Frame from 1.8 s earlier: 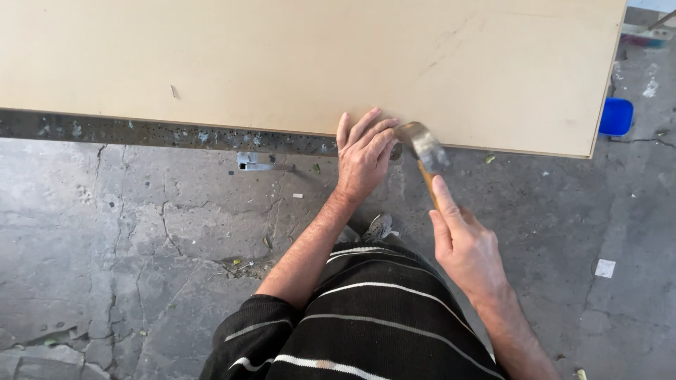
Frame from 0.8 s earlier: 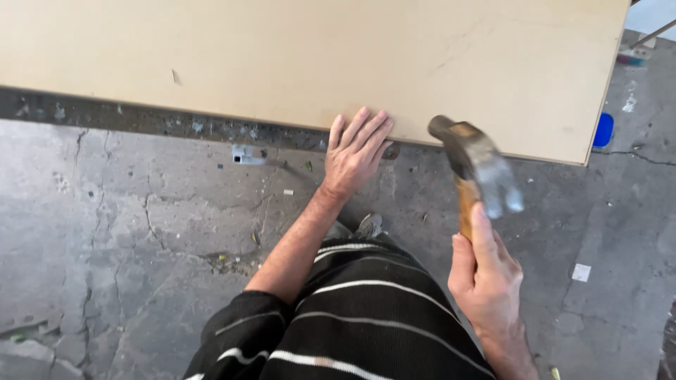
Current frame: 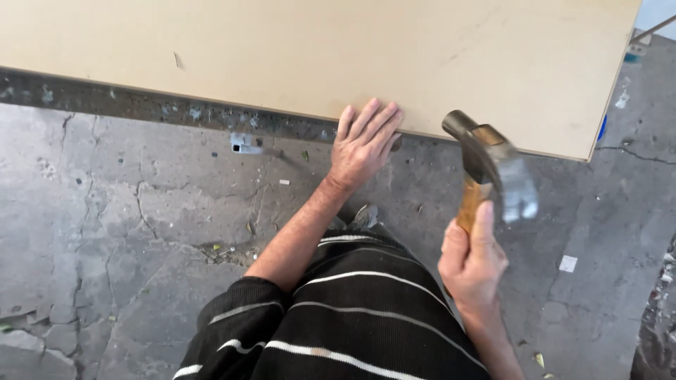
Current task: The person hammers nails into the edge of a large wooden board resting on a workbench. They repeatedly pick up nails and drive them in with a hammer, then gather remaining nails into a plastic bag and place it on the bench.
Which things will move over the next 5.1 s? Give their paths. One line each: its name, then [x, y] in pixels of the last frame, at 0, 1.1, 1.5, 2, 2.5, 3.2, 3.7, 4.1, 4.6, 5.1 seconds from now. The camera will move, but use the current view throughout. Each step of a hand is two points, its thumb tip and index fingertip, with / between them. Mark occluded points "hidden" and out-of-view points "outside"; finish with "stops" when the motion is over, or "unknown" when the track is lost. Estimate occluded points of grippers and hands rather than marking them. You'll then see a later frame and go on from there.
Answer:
claw hammer with wooden handle: [475, 196] [477, 196] [457, 186] [450, 189] [462, 237] [458, 226] [477, 213] [474, 170] [484, 171] [513, 186]
single small nail: [176, 60] [229, 86] [297, 115] [381, 150] [463, 185] hidden hidden [454, 119] [458, 122] hidden
left hand: [395, 138]/[399, 116] [236, 96]/[236, 81] [221, 83]/[220, 79] [208, 67]/[206, 67] [425, 178]/[433, 172] [431, 128]/[432, 122] [433, 130]/[433, 123] [433, 128]/[434, 119] [436, 129]/[435, 117] [422, 132]/[434, 108]
right hand: [448, 224]/[474, 196] [466, 227]/[487, 204] [446, 218]/[467, 191] [440, 219]/[463, 183] [453, 266]/[470, 236] [452, 258]/[468, 228] [469, 244]/[490, 211] [468, 200]/[489, 166] [474, 201]/[496, 168] [493, 214]/[526, 183]

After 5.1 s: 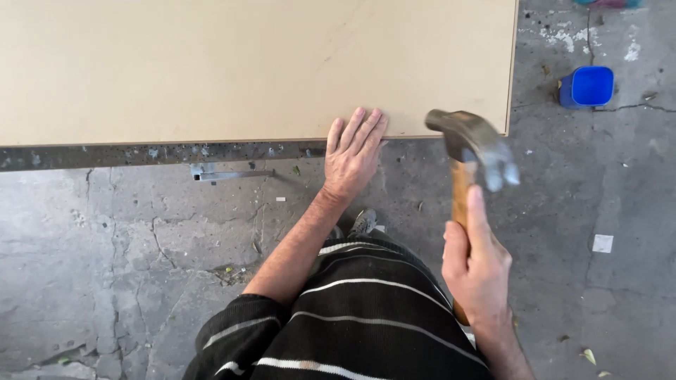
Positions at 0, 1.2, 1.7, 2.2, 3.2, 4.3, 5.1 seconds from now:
claw hammer with wooden handle: [463, 190] [458, 190] [436, 194] [396, 235] outside outside outside
left hand: [380, 140]/[383, 115] [383, 140]/[385, 116] [380, 179]/[382, 153] [360, 240]/[362, 229] [109, 329]/[101, 320] [2, 287]/outside outside
right hand: [449, 221]/[473, 186] [440, 213]/[462, 188] [425, 214]/[458, 185] [388, 223]/[398, 226] [55, 313]/[71, 312] [77, 164]/[49, 143] outside

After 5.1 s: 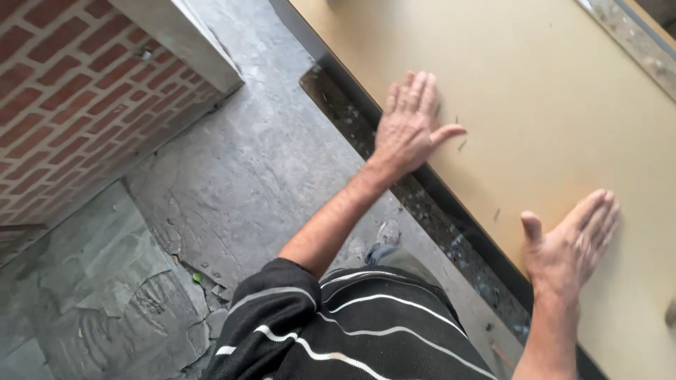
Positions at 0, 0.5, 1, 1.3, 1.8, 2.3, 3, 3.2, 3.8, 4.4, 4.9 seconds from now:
handful of loose nails: [461, 142] [461, 142] [461, 142] [499, 210] [519, 210] [511, 219] [511, 219] [511, 219] [435, 237] [341, 227] [198, 203]
left hand: [462, 135]/[429, 78] [507, 189]/[505, 134] [418, 187]/[434, 201] [465, 228]/[481, 251] [474, 229]/[493, 252] [472, 228]/[490, 251] [474, 224]/[492, 245] [456, 237]/[472, 257] [459, 216]/[477, 234] [399, 203]/[425, 216] [260, 176]/[287, 172]
right hand: [521, 218]/[604, 193] [454, 222]/[521, 178] [472, 232]/[532, 187] [479, 217]/[528, 181] [535, 220]/[526, 196] [605, 242]/[570, 204] [584, 288]/[540, 250] [584, 250]/[539, 223] [507, 216]/[465, 210] [447, 235]/[430, 223] [366, 215]/[351, 214]

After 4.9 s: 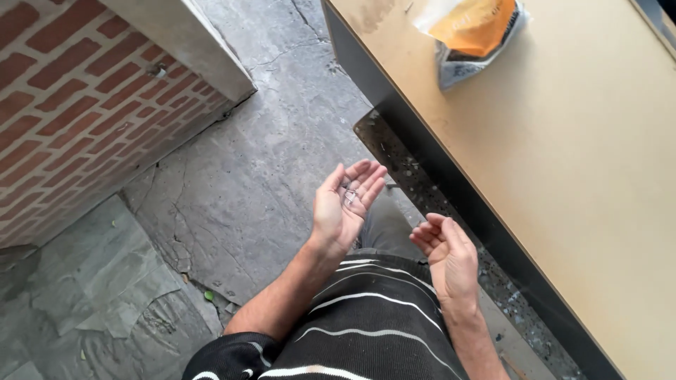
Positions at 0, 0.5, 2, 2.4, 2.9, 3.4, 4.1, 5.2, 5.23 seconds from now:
handful of loose nails: [351, 196] [336, 20] hidden hidden hidden hidden hidden hidden hidden
orange and clear plastic bag of nails: [473, 34] [473, 34] [473, 34] [473, 34] [473, 34] [473, 34] [435, 152] [238, 329] [234, 343]
left hand: [339, 165]/[368, 163] [363, 14]/[398, 29] [388, 97]/[395, 96] [379, 91]/[397, 90] [424, 97]/[449, 96] [429, 71]/[450, 50] [461, 120]/[444, 105] [215, 366]/[224, 370] [209, 377]/outside
right hand: [453, 220]/[434, 217] [395, 199]/[379, 201] [379, 121]/[398, 107] [368, 128]/[380, 124] [428, 108]/[437, 102] [454, 125]/[460, 123] [332, 178]/[337, 185] [229, 322]/[244, 343] [223, 335]/[238, 357]

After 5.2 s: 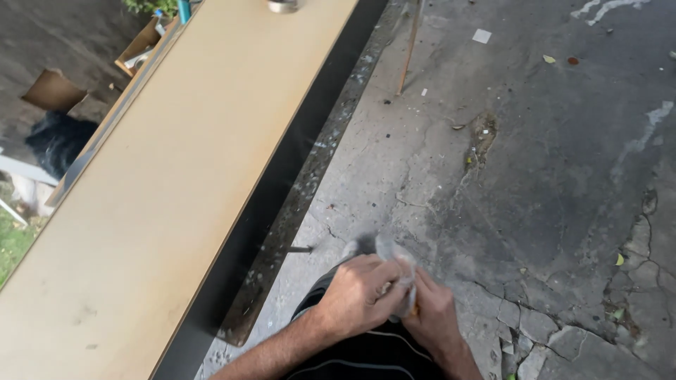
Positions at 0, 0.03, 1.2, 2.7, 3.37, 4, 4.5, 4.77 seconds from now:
orange and clear plastic bag of nails: [399, 277] [413, 267] outside outside outside outside outside outside
left hand: [397, 281]/[394, 272] [409, 279]/[405, 269] outside outside outside outside outside outside
right hand: [396, 289]/[399, 264] [407, 285]/[411, 260] outside outside outside outside outside outside

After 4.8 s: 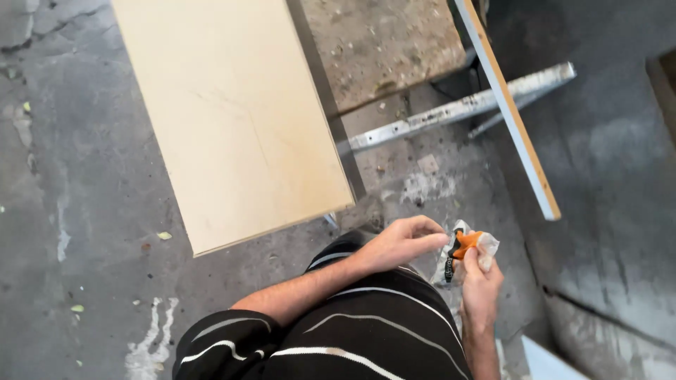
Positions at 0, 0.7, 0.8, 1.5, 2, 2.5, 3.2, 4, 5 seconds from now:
orange and clear plastic bag of nails: [465, 250] [305, 62] [288, 47] [289, 11] outside outside outside outside hidden
left hand: [440, 239]/[441, 236] [284, 101]/[289, 99] [278, 92]/[282, 90] [265, 85]/[268, 85] [259, 98]/[263, 97] [219, 153]/[223, 149] [119, 120]/[126, 118] [89, 101]/[100, 101] [39, 5]/[51, 9]
right hand: [474, 248]/[469, 238] [306, 52]/[300, 53] [288, 39]/[284, 42] [287, 11]/outside [219, 11]/outside [214, 70]/[209, 34] [117, 48]/[109, 10] [159, 34]/[166, 8] outside

